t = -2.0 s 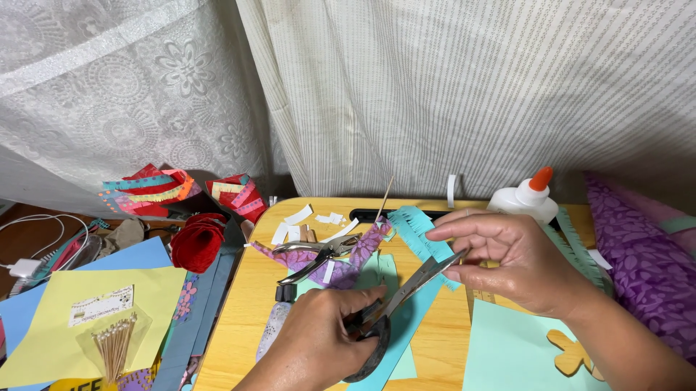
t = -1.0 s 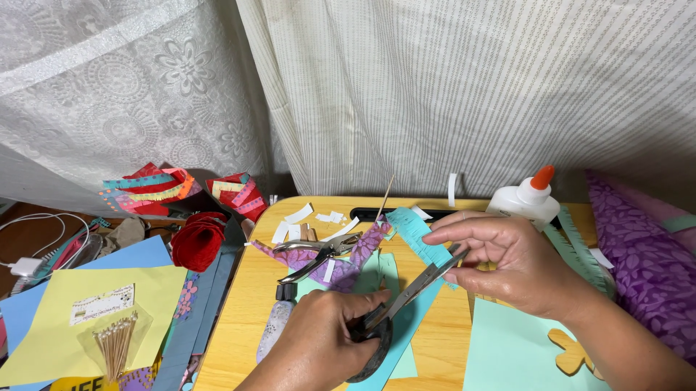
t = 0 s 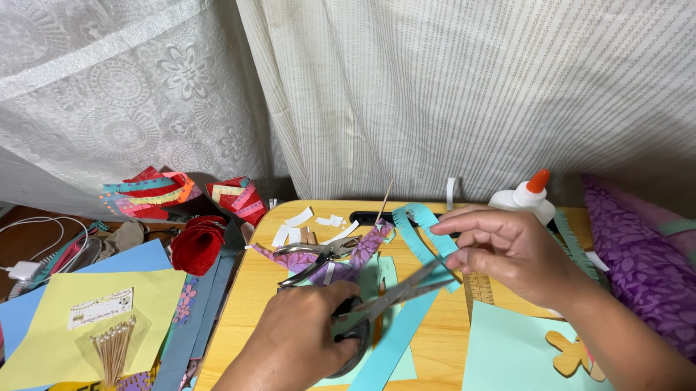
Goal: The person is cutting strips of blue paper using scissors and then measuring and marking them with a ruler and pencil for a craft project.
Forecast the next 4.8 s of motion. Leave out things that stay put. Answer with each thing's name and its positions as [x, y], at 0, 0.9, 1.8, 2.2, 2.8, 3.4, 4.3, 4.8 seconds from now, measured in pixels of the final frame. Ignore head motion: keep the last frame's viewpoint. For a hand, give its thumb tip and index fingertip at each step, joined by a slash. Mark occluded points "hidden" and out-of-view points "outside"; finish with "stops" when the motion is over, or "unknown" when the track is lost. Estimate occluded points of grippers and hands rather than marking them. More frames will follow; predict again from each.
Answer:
black-handled scissors: [372, 308] [451, 375] [470, 369] stops
fringed blue paper strip: [427, 237] [429, 240] [426, 247] [427, 249] [392, 282] [410, 300] [626, 191] [625, 267]
left hand: [350, 343]/[356, 297] [441, 364]/[421, 360] [444, 349]/[443, 353] [445, 356]/[453, 324] [364, 261]/[366, 255] [420, 312]/[410, 309] [444, 357]/[449, 342] [434, 348]/[439, 337]
right hand: [462, 258]/[437, 232] [461, 247]/[440, 228] [448, 252]/[432, 235] [446, 256]/[433, 232] [438, 307]/[423, 296] [413, 276]/[419, 282] [639, 192]/[658, 111] [624, 285]/[605, 230]

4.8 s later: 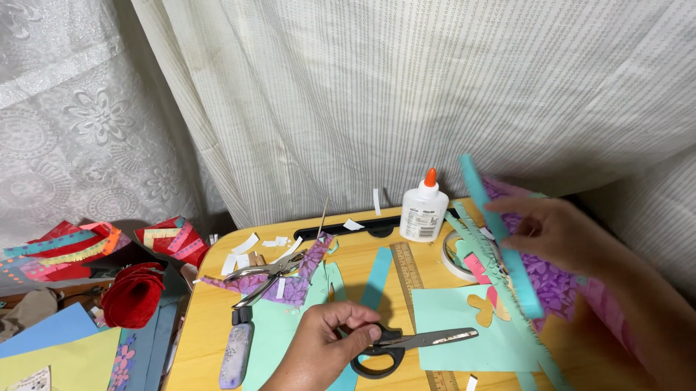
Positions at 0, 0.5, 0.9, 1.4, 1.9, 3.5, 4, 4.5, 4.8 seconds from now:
black-handled scissors: [409, 342] [409, 342] [409, 342] [402, 357] [308, 295] [278, 318] stops
fringed blue paper strip: [500, 234] [486, 257] [484, 271] stops
long plain blue paper strip: [370, 299] [370, 299] [370, 299] [370, 299] [370, 299] hidden [362, 330] stops
clear plastic ruler: [413, 293] [413, 293] [413, 293] [413, 293] [413, 293] hidden [386, 321] [382, 326] [382, 325]
left hand: [378, 331]/[381, 322] [331, 294]/[334, 289] [359, 322]/[354, 302] [390, 366]/[399, 342] [313, 302]/[303, 292] unknown
right hand: [504, 248]/[485, 209] [488, 254]/[477, 222] [398, 287]/[390, 279] [419, 302]/[397, 274] [413, 346]/[390, 269] [462, 371]/[399, 283] [409, 341]/[383, 313] [394, 329]/[378, 304] [396, 324]/[377, 299]

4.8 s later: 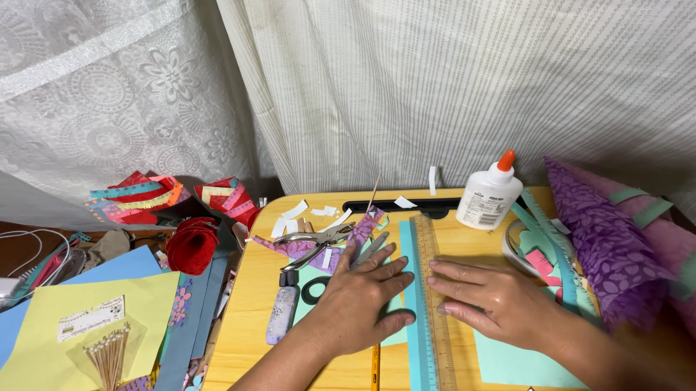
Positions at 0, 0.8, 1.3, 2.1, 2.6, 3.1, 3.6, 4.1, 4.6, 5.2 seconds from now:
clear plastic ruler: [433, 307] [425, 312] [425, 311] [426, 312] [427, 312] [427, 312] [426, 314] [424, 314] [424, 320] [425, 326]
left hand: [411, 322]/[412, 276] [407, 322]/[408, 276] [407, 319]/[410, 268] [407, 307]/[408, 260] [408, 309]/[408, 260] [406, 302]/[407, 260] [413, 307]/[407, 261] [413, 310]/[408, 261] [414, 311]/[409, 260] [402, 302]/[409, 263]
right hand: [446, 309]/[429, 281] [435, 326]/[423, 296] [435, 324]/[424, 294] [437, 324]/[423, 290] [436, 324]/[423, 290] [436, 325]/[422, 291] [439, 331]/[424, 292] [438, 342]/[424, 293] [434, 378]/[421, 277] [435, 384]/[421, 282]

